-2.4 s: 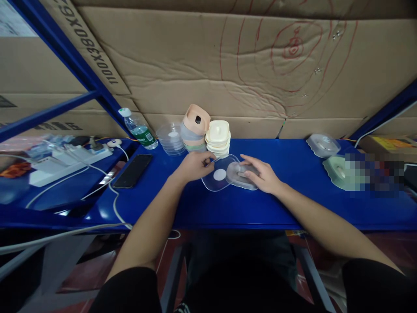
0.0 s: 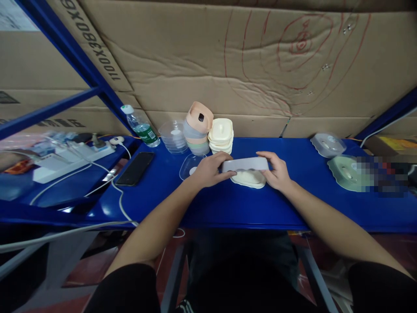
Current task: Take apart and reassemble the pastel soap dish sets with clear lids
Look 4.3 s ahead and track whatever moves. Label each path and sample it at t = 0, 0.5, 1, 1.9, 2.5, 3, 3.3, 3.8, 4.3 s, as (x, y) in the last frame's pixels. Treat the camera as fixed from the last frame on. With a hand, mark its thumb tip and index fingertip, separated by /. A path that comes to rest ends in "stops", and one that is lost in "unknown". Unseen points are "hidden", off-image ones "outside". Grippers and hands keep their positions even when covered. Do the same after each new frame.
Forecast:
clear plastic lid: (190, 167) (190, 167) hidden hidden hidden (179, 177) (175, 170) stops
gray-purple soap dish shell: (246, 164) (242, 165) (225, 156) (221, 173) (207, 173) (201, 170) (203, 176) stops
cream soap dish base: (248, 179) (248, 179) (247, 174) (252, 169) (233, 169) (224, 173) stops
clear plastic lid: (328, 143) (328, 143) (328, 143) (328, 143) (328, 143) (328, 143) (328, 143) (328, 143) (301, 141)
gray-purple soap dish shell: (328, 148) (328, 148) (328, 148) (328, 148) (328, 148) (328, 148) (328, 148) (328, 148) (298, 146)
left hand: (236, 173)/(234, 162) (224, 161)/(225, 164) (209, 162)/(217, 144) (217, 166)/(211, 169) (210, 168)/(197, 169) (198, 164)/(183, 168) (199, 152)/(186, 159) (214, 157)/(203, 163) (215, 158)/(206, 163)
right hand: (258, 169)/(255, 154) (260, 167)/(256, 146) (250, 170)/(248, 165) (261, 168)/(258, 157) (244, 184)/(238, 173) (240, 189)/(232, 163) (281, 149)/(291, 133) (284, 145)/(299, 131) (288, 146)/(303, 135)

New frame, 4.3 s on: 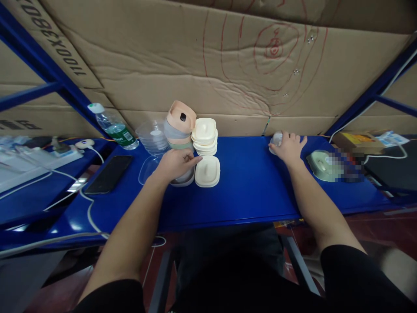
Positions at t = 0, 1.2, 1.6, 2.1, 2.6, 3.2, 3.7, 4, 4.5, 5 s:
clear plastic lid: (280, 138) (245, 156) (248, 153) (217, 168) (148, 153) (149, 166) (152, 166) stops
gray-purple soap dish shell: (278, 143) (245, 161) (249, 163) (249, 163) (245, 159) (243, 160) (244, 155) (237, 159) (239, 161) (243, 169)
left hand: (199, 157)/(190, 164) (202, 160)/(195, 163) (212, 163)/(210, 153) (210, 159)/(209, 163) (138, 149)/(136, 156) (153, 161)/(138, 171) (150, 149)/(136, 163) (198, 155)/(196, 154) (234, 193)/(236, 174) (228, 184)/(234, 174)
right hand: (270, 143)/(282, 132) (249, 163)/(245, 149) (268, 138)/(255, 144) (243, 161)/(234, 152) (247, 154)/(246, 147) (241, 170)/(241, 153) (242, 166)/(240, 151) (237, 173)/(233, 157) (239, 172)/(236, 159) (250, 158)/(246, 171)

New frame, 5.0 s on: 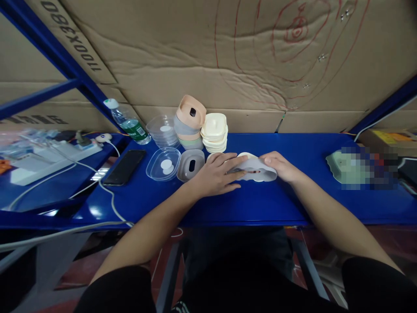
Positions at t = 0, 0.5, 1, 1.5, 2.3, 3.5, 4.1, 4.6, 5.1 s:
gray-purple soap dish shell: (254, 169) (242, 168) (197, 155) (191, 162) stops
cream soap dish base: (246, 156) (246, 156) (251, 166) (249, 167) (249, 163) (218, 164) stops
clear plastic lid: (344, 163) (344, 163) (344, 163) (344, 163) (344, 163) (344, 163) (344, 163) (301, 153) (265, 144)
green soap dish shell: (343, 168) (343, 168) (343, 168) (343, 168) (343, 168) (343, 168) (343, 168) (355, 168) (264, 150)
left hand: (237, 183)/(244, 174) (234, 170)/(229, 165) (193, 155)/(188, 147) (189, 165)/(181, 166) (192, 159)/(184, 157) (194, 156)/(185, 149) (194, 155)/(185, 147) (197, 153)/(188, 143) (199, 153)/(192, 144)
right hand: (262, 158)/(257, 171) (254, 160)/(247, 165) (252, 160)/(251, 153) (254, 162)/(247, 158) (260, 162)/(254, 164) (229, 177)/(226, 169) (237, 172)/(233, 156) (299, 146)/(314, 139) (268, 159)/(270, 140)

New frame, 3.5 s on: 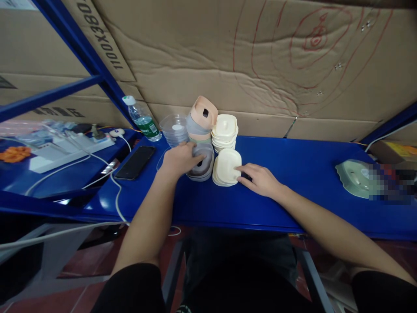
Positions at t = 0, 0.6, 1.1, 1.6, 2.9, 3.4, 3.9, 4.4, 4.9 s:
clear plastic lid: (359, 175) (359, 175) (309, 159) (276, 149) (178, 141) (171, 159) (173, 161) (173, 171) (173, 171)
green soap dish shell: (358, 179) (358, 179) (368, 180) (275, 154) (266, 156) (263, 155) (264, 156) (265, 153) (258, 157)
left hand: (204, 155)/(195, 148) (204, 154)/(195, 146) (207, 153)/(199, 143) (209, 153)/(202, 144) (165, 140)/(167, 137) (167, 154)/(160, 155) (165, 153)/(162, 155) (169, 153)/(164, 156) (233, 166)/(230, 150)
right hand: (237, 179)/(234, 171) (246, 174)/(243, 158) (308, 153)/(324, 147) (276, 164)/(279, 145) (266, 156)/(268, 145) (260, 165)/(265, 148) (261, 166)/(266, 146) (261, 160)/(268, 144) (257, 174)/(261, 147)

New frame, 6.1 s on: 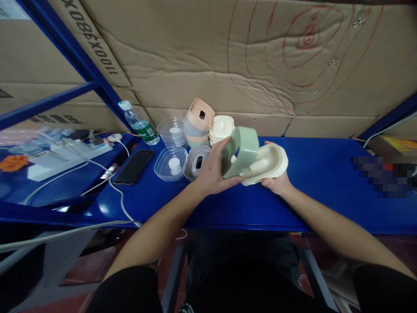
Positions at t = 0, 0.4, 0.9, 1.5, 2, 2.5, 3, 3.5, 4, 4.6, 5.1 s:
green soap dish shell: (240, 152) (192, 131) (186, 142) (194, 158) (196, 161) stops
cream soap dish base: (266, 163) (247, 163) (227, 166) (228, 166) (228, 165) (226, 163) (227, 164) (233, 164) (229, 165) stops
left hand: (241, 181)/(230, 138) (181, 134)/(186, 129) (176, 148)/(177, 154) (181, 157)/(179, 162) (187, 155)/(178, 164) (187, 154)/(183, 164) (187, 145)/(178, 155) (279, 211)/(263, 203) (271, 216)/(266, 207) (266, 201)/(263, 192) (267, 205)/(260, 179)
right hand: (259, 185)/(264, 139) (248, 150)/(249, 151) (240, 159)/(241, 152) (238, 163)/(236, 156) (227, 186)/(229, 158) (225, 189)/(228, 156) (226, 187)/(229, 153) (251, 155)/(250, 140) (235, 175)/(237, 151) (246, 160)/(245, 155) (242, 170)/(235, 161)

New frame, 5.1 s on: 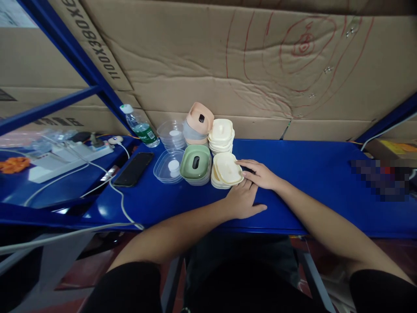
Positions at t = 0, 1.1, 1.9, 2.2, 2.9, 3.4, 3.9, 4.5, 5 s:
green soap dish shell: (195, 163) (195, 163) (195, 163) (202, 161) (202, 149) (261, 166) (268, 169) (263, 175) (260, 173)
cream soap dish base: (228, 168) (250, 151) (267, 173) (267, 174) (274, 191) (274, 191) (274, 191) (274, 191) (268, 190)
left hand: (266, 208)/(258, 181) (266, 208)/(258, 182) (252, 175)/(245, 168) (211, 155)/(200, 160) (206, 147)/(200, 154) (256, 165)/(249, 173) (262, 188)/(253, 165) (253, 192)/(255, 174) (248, 188)/(253, 176)
right hand: (240, 173)/(233, 163) (260, 152)/(260, 155) (267, 165)/(268, 155) (266, 165)/(266, 153) (264, 160)/(265, 152) (260, 152)/(256, 152) (262, 156)/(271, 162) (268, 165)/(275, 174) (268, 165)/(258, 158)

